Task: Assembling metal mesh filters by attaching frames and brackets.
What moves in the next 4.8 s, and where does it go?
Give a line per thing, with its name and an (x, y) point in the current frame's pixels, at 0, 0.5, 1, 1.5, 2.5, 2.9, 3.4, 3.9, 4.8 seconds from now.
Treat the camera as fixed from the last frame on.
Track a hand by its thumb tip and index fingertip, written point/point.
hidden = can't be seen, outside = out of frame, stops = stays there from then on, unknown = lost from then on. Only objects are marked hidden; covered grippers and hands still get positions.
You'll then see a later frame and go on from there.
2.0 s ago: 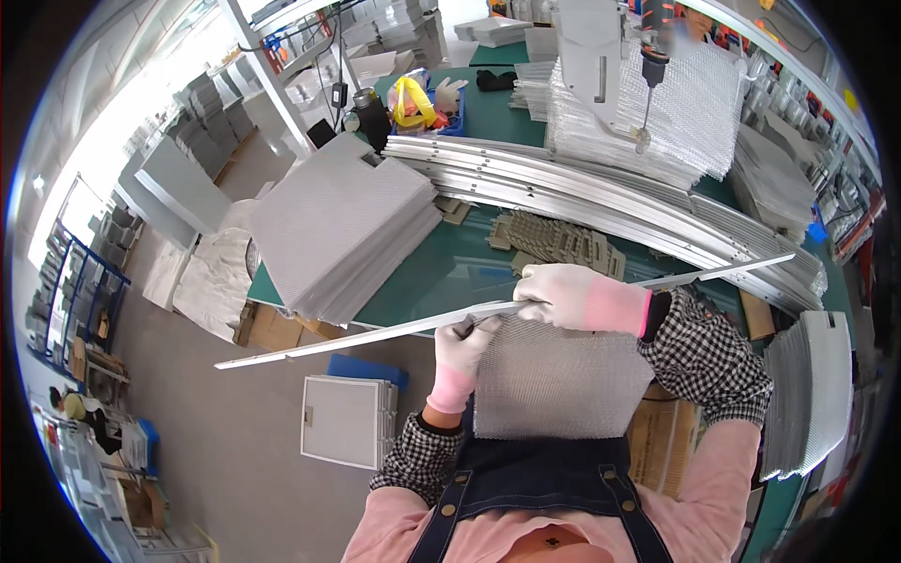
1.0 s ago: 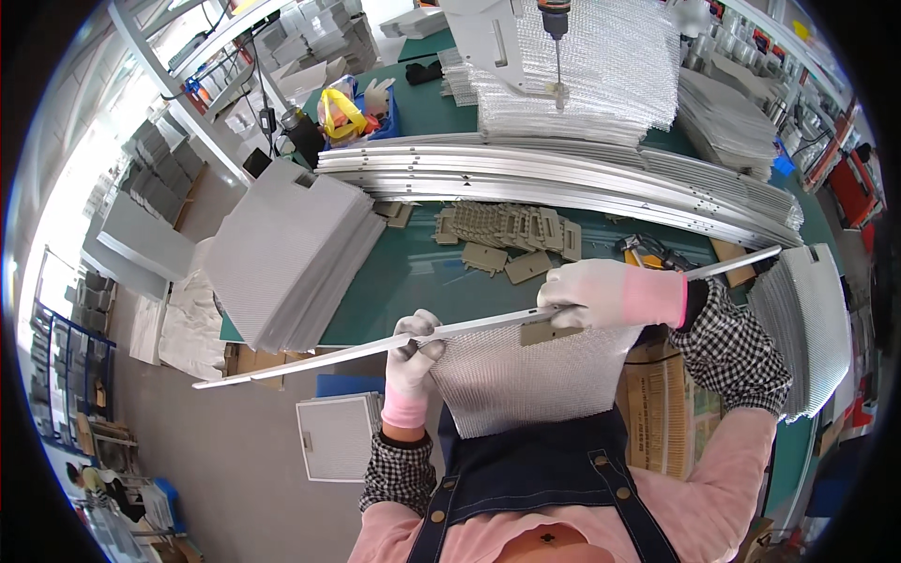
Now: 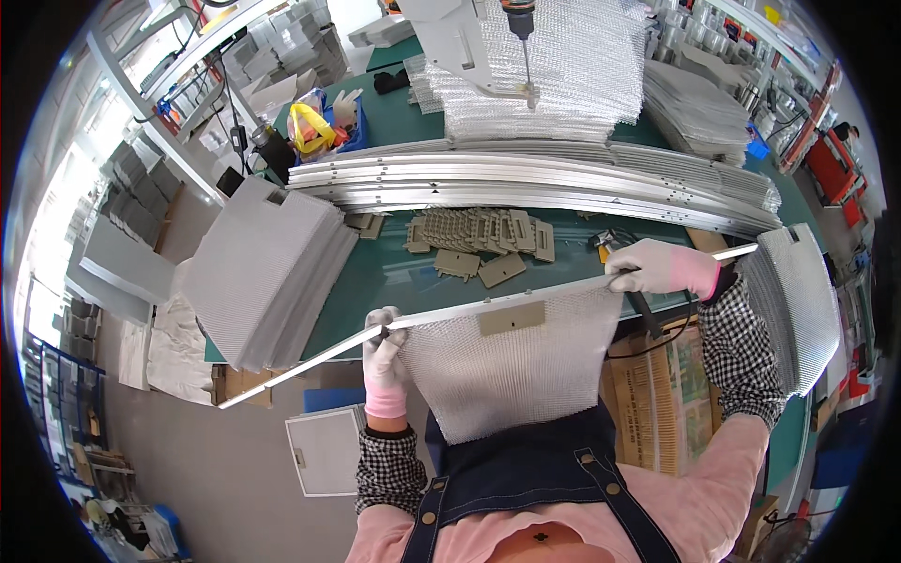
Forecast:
metal mesh filter panel with latch: (510, 363) (514, 364) (497, 347) (488, 347) (508, 346) (548, 332) (542, 340) (594, 207) (464, 380)
aluminum frame strip: (504, 300) (504, 301) (470, 275) (468, 275) (494, 266) (578, 245) (568, 252) (727, 81) (354, 433)
left hand: (403, 335)/(389, 312) (438, 325)/(424, 314) (394, 320)/(384, 322) (385, 318)/(379, 320) (397, 312)/(401, 315) (451, 383)/(450, 384) (449, 414)/(438, 385) (415, 328)/(412, 301) (406, 305)/(399, 290)
right hand: (615, 290)/(617, 281) (596, 298)/(594, 282) (566, 309)/(565, 303) (572, 329)/(569, 326) (606, 322)/(597, 317) (642, 337)/(630, 331) (627, 375)/(618, 370) (698, 305)/(687, 280) (518, 288)/(519, 277)

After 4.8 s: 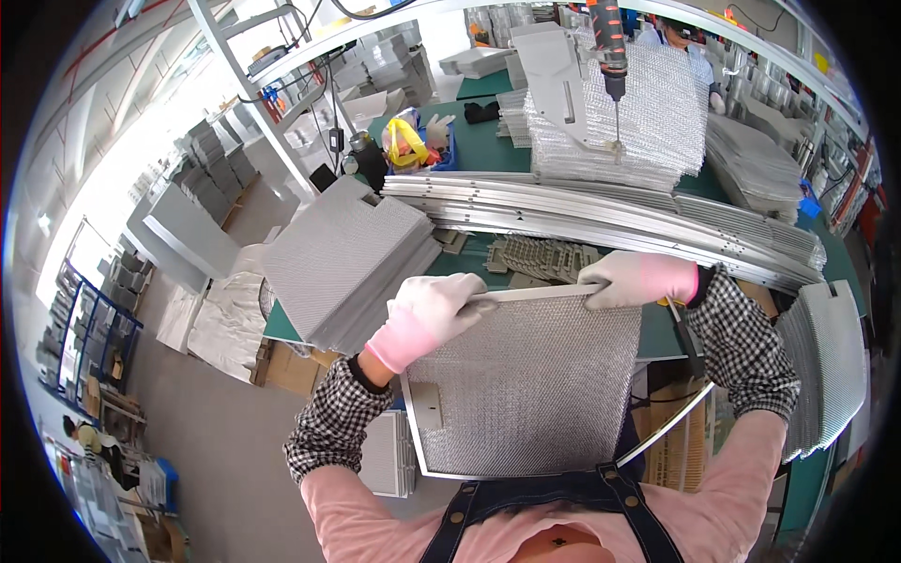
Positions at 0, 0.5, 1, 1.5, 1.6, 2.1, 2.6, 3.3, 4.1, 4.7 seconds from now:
metal mesh filter panel with latch: (524, 383) (522, 391) (544, 382) (551, 385) (550, 386) (514, 398) (547, 318) (575, 363) (566, 366) (581, 376)
aluminum frame strip: (411, 415) (409, 423) (430, 403) (439, 412) (438, 414) (418, 436) (545, 381) (594, 445) (590, 438) (580, 445)
left hand: (485, 308)/(481, 294) (521, 327)/(520, 320) (610, 309)/(592, 296) (614, 327)/(600, 315) (607, 334)/(598, 321) (537, 328)/(536, 295) (423, 253)/(437, 247) (468, 310)/(456, 285) (573, 303)/(565, 285) (542, 333)/(547, 315)
right hand: (583, 307)/(584, 300) (552, 314)/(564, 314) (631, 308)/(637, 307) (634, 314)/(640, 317) (632, 319)/(646, 332) (617, 346)/(629, 326) (675, 344)/(680, 325) (644, 283)/(640, 281) (608, 298)/(599, 275) (675, 323)/(674, 312)

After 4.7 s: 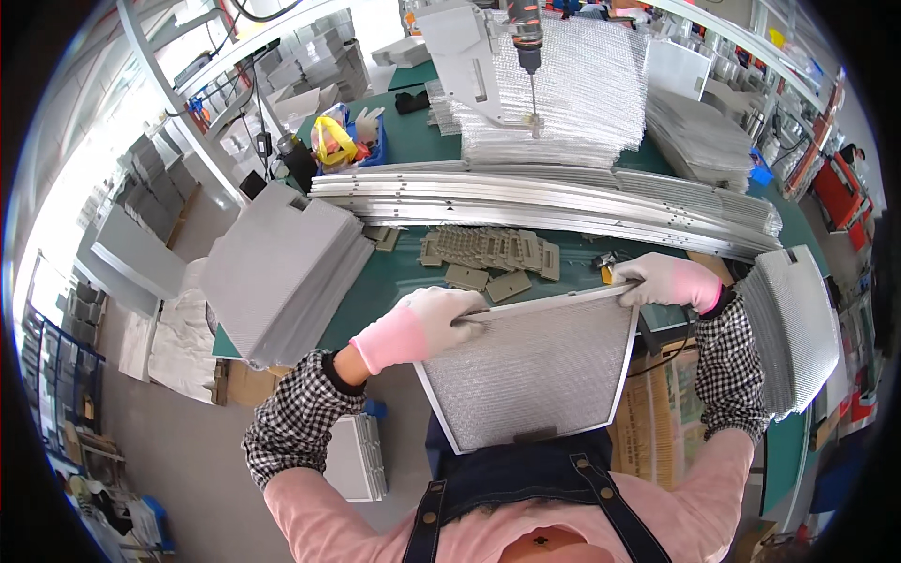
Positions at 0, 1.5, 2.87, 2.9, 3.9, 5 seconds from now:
metal mesh filter panel with latch: (528, 369) (540, 381) (450, 302) (431, 295) (381, 259) (378, 257)
hammer with black handle: (626, 299) (626, 299) (626, 299) (626, 299) (547, 152) (619, 291)
orange electric screwdriver with gray screw feeder: (525, 23) (525, 23) (525, 23) (525, 23) (525, 23) outside
left hand: (479, 329)/(483, 309) (478, 374)/(481, 345) (389, 195)/(398, 201) (406, 167)/(407, 172) (532, 215)/(494, 192) (534, 209)/(497, 199)
right hand: (624, 304)/(622, 292) (559, 339)/(521, 329) (575, 222)/(567, 212) (590, 235)/(594, 230) (546, 154)/(546, 129) outside

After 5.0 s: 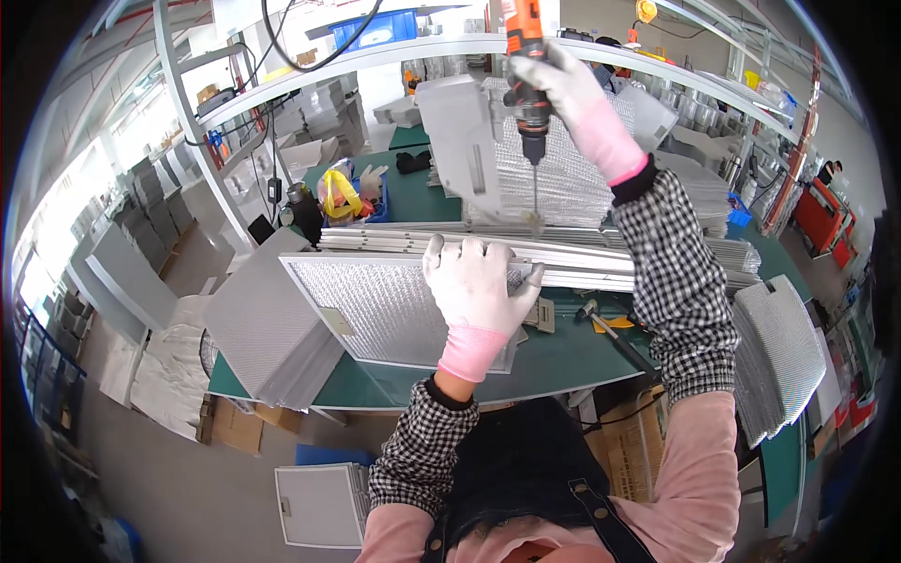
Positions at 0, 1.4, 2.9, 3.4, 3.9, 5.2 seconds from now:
metal mesh filter panel with latch: (398, 307) (398, 308) (521, 403) (516, 400) (503, 424) (451, 383)
orange electric screwdriver with gray screw feeder: (527, 70) (528, 66) (557, 168) (551, 156) (516, 197) (499, 79)
left hand: (537, 267)/(506, 258) (532, 284)/(520, 273) (498, 386)/(483, 375) (503, 378)/(485, 362) (487, 391)/(490, 367) (352, 435)/(367, 427)
right hand: (516, 61)/(517, 54) (506, 46)/(492, 65) (531, 150)/(509, 155) (515, 171)/(498, 151) (477, 256)/(475, 254) (634, 313)/(639, 309)

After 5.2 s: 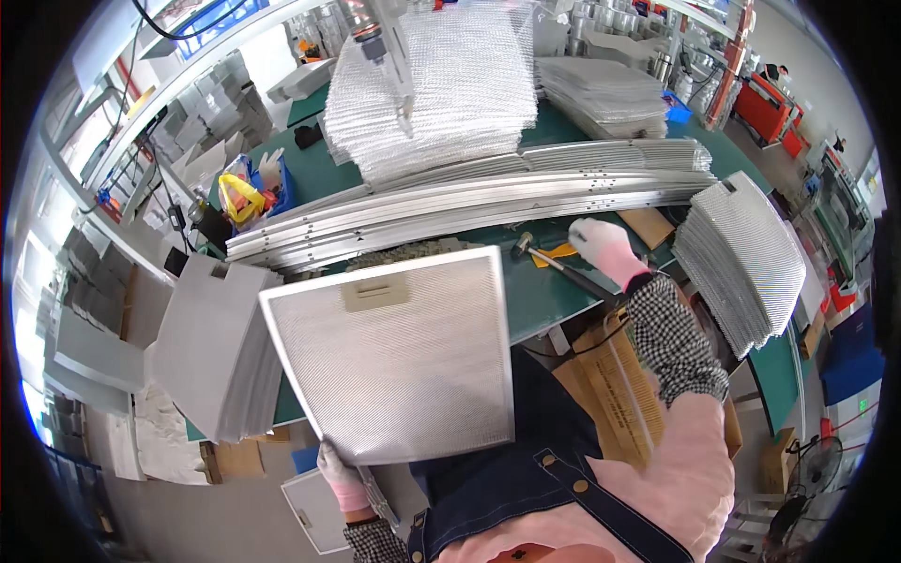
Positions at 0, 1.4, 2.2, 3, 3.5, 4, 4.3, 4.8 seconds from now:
metal mesh filter panel with latch: (398, 359) (484, 334) (483, 334) (472, 343) (368, 427) (297, 528) (306, 535) (335, 513)
left hand: (319, 444)/(332, 429) (444, 428)/(463, 406) (451, 429)/(469, 413) (430, 393)/(438, 385) (301, 495)/(309, 480) outside/(289, 553) outside (358, 554)/(371, 551)
right hand: (576, 236)/(580, 230) (506, 442)/(490, 436) (493, 443)/(483, 437) (524, 403)/(512, 399) (623, 227)/(620, 219) (604, 204)/(600, 190) (598, 231)/(594, 215) (612, 247)/(602, 226)

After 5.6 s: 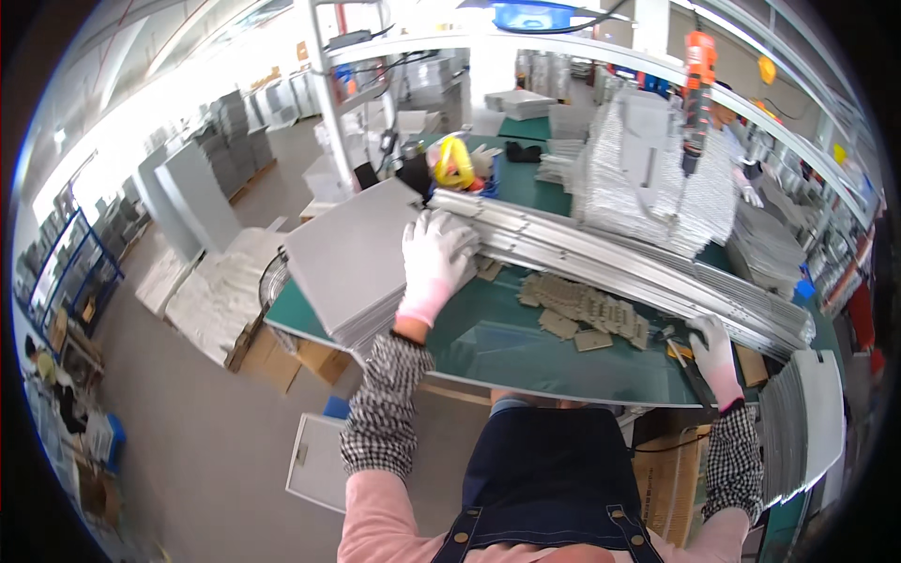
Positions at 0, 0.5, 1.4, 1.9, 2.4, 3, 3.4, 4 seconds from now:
notched fine mesh sheet: (359, 253) (359, 253) (364, 247) (316, 148) (472, 332) (576, 412) (575, 404) (569, 397)
coarse see-through mesh sheet: (769, 246) (769, 246) (769, 198) (791, 233) (641, 320) (579, 419) (574, 415) (559, 404)
left hand: (464, 256)/(466, 231) (457, 247)/(457, 231) (463, 249)/(468, 226) (300, 109)/(311, 94) (409, 261)/(400, 224) (493, 324)/(520, 324) (488, 322)/(516, 320) (505, 314)/(513, 305)
right hand: (696, 339)/(694, 326) (742, 228)/(741, 221) (799, 232)/(798, 209) (819, 277)/(827, 259) (747, 343)/(756, 322) (650, 419)/(644, 407) (651, 418)/(648, 404) (794, 399)/(806, 386)

